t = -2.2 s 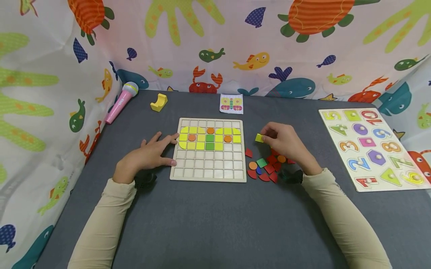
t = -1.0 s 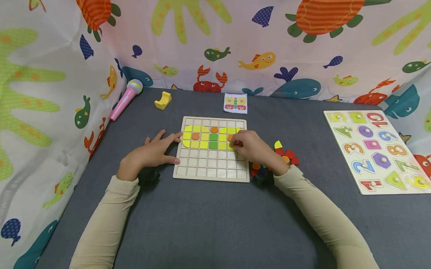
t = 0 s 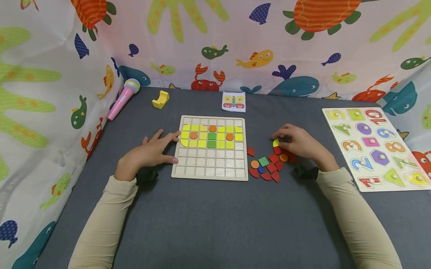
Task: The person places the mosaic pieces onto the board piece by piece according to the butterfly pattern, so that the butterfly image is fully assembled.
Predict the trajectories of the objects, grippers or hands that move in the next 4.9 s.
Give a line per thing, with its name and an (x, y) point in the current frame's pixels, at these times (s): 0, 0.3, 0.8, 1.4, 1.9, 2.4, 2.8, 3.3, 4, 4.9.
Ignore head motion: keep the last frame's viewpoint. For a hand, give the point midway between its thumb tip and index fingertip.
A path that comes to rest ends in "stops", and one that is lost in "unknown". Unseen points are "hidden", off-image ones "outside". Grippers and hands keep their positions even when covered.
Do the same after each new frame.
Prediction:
yellow quarter-circle tile: (275, 143) (276, 143) (277, 140) (264, 134) (256, 135) (240, 141) (239, 144) stops
right hand: (276, 142) (277, 144) (277, 140) (263, 134) (253, 137) (244, 140) (241, 143) (240, 143) (242, 129) (253, 151)

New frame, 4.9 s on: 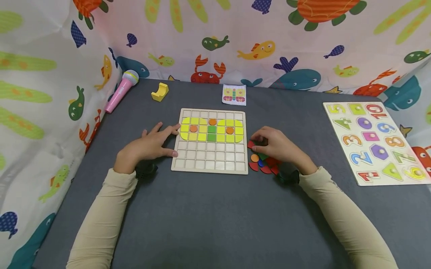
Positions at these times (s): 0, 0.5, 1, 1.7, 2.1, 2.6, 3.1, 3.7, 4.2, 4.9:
red quarter-circle tile: (251, 144) (249, 144) (248, 138) (205, 137) (187, 143) (181, 146) stops
right hand: (253, 145) (251, 146) (249, 138) (208, 137) (190, 142) (183, 144) (184, 145) (197, 148) (237, 141) (271, 143)

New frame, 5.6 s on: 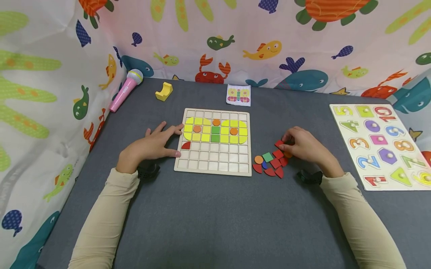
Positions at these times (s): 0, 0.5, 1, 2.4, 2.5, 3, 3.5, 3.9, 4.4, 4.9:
red square tile: (279, 144) (274, 138) (241, 136) (194, 146) stops
right hand: (282, 145) (276, 137) (244, 135) (195, 144) (196, 145) (202, 146) (242, 140) (270, 141) (287, 146) (292, 146)

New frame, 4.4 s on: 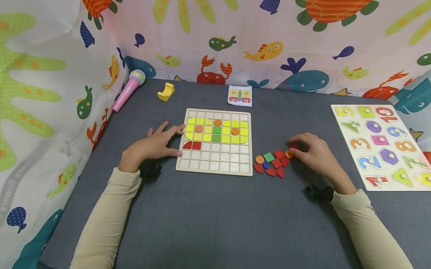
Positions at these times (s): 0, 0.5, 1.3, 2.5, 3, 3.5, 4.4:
red square tile: (294, 147) (293, 147) (280, 140) (210, 143) (205, 145) stops
right hand: (289, 146) (293, 147) (281, 138) (212, 142) (206, 144) (207, 145) (251, 147)

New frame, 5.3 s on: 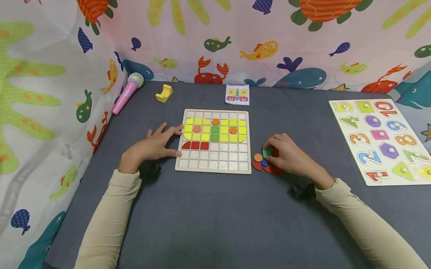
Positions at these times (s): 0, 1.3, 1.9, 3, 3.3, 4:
green square tile: (267, 152) (226, 148) (214, 146) stops
right hand: (265, 154) (228, 146) (216, 144) (228, 145) (245, 143) (275, 147)

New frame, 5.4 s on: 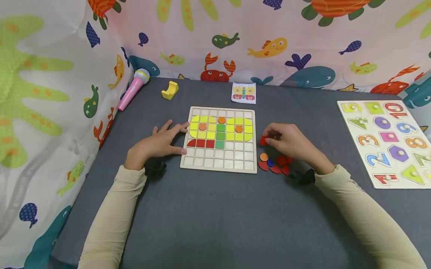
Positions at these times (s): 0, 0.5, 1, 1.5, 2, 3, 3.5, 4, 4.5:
red square tile: (264, 141) (236, 144) (229, 145) stops
red square tile: (281, 161) (281, 161) (281, 161) (281, 161) (281, 161) (281, 161) (281, 160) (279, 154) (250, 147)
right hand: (266, 139) (239, 142) (231, 143) (231, 146) (242, 145) (277, 157) (281, 161) (275, 155) (250, 146)

